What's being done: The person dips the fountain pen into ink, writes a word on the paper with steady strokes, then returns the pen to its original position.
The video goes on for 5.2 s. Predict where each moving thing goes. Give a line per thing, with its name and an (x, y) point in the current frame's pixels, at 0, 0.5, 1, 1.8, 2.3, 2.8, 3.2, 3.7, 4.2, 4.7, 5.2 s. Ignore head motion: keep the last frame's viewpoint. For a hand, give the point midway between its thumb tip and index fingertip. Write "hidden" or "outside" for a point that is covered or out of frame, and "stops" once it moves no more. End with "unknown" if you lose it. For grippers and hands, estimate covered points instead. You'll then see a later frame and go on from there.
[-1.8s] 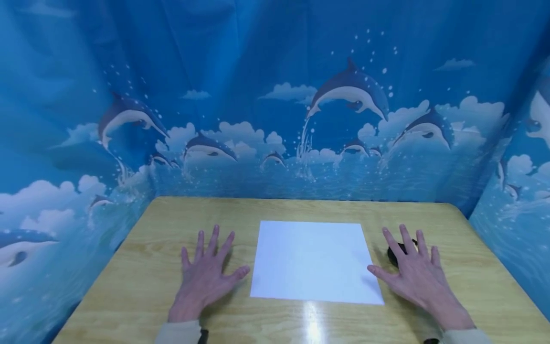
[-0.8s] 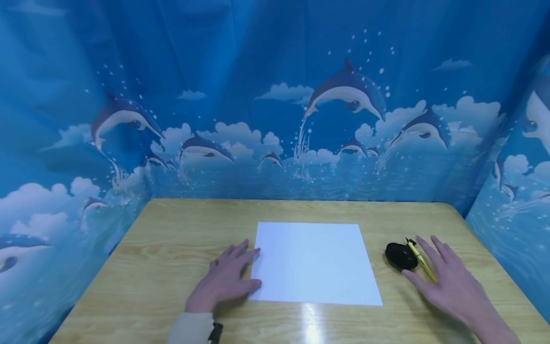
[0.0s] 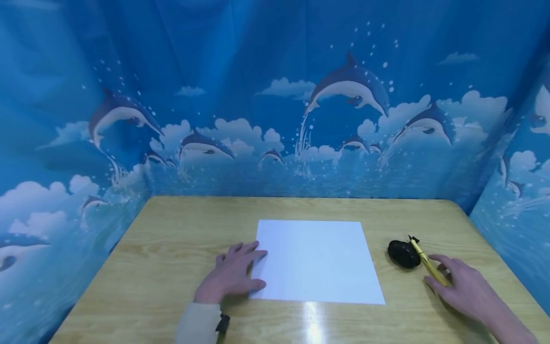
yellow fountain pen: (430, 265) (428, 262) (425, 255) (428, 251) (427, 254) (431, 262) (428, 260) (427, 259) stops
right hand: (426, 267) (425, 262) (425, 259) (430, 254) (430, 255) (429, 260) (426, 259) (422, 259) (420, 257) stops

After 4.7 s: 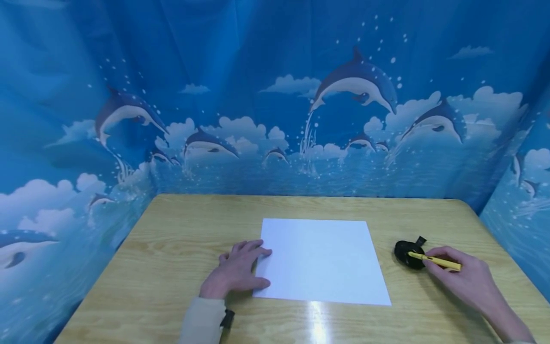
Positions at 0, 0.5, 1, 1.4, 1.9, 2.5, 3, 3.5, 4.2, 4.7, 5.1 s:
yellow fountain pen: (435, 260) (436, 260) (438, 260) (438, 261) (438, 261) (437, 261) (442, 261) (443, 260) (421, 255) (396, 248) (374, 244)
right hand: (424, 260) (424, 259) (426, 259) (423, 259) (419, 260) (418, 259) (422, 257) (421, 252) (398, 247) (374, 243) (355, 241)

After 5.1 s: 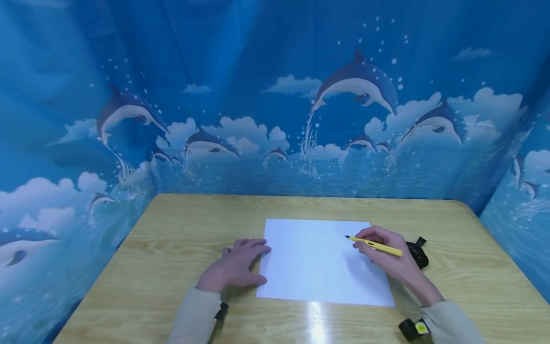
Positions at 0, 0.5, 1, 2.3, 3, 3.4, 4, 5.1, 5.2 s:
yellow fountain pen: (375, 245) (349, 239) (329, 235) (298, 232) (296, 233) (295, 234) (295, 234) (304, 233) (304, 234)
right hand: (355, 241) (332, 238) (313, 236) (284, 236) (282, 237) (282, 237) (283, 238) (290, 239) (291, 239)

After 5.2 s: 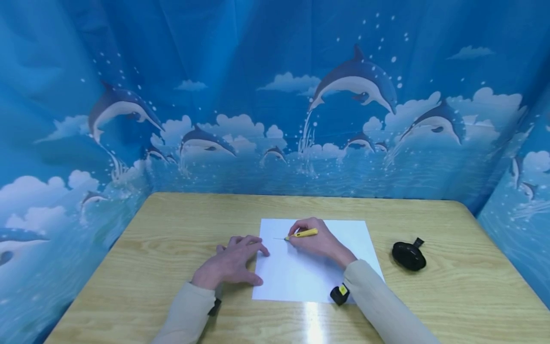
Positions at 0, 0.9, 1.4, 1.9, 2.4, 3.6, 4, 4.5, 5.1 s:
yellow fountain pen: (302, 234) (308, 235) (315, 235) (320, 236) (324, 235) (335, 237) (339, 237) (343, 237) (346, 238)
right hand: (288, 239) (295, 239) (302, 240) (306, 240) (311, 240) (322, 241) (326, 241) (329, 242) (332, 241)

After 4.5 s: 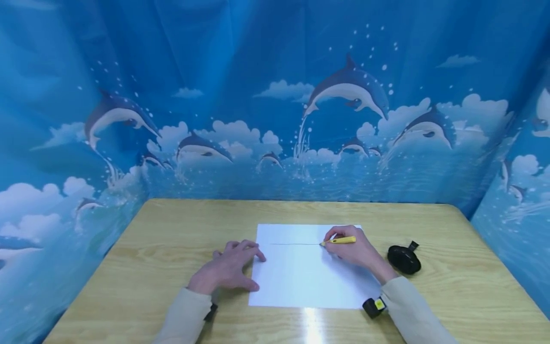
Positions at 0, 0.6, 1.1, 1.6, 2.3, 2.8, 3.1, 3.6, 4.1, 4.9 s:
yellow fountain pen: (339, 241) (342, 241) (345, 242) (347, 243) (352, 244) (358, 244) (359, 244) (364, 243) (366, 244) (341, 234)
right hand: (325, 245) (328, 245) (331, 246) (333, 245) (338, 245) (343, 245) (345, 245) (349, 245) (352, 245) (327, 234)

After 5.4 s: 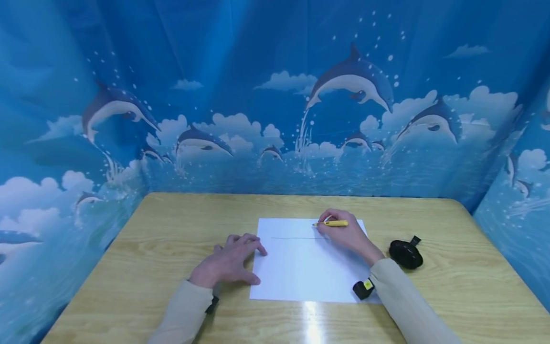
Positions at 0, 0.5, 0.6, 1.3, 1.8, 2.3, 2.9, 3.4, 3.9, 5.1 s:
right hand: (318, 225) (317, 224) (317, 224) (317, 225) (318, 226) (317, 228) (317, 230) (316, 232) (316, 233) (316, 239)

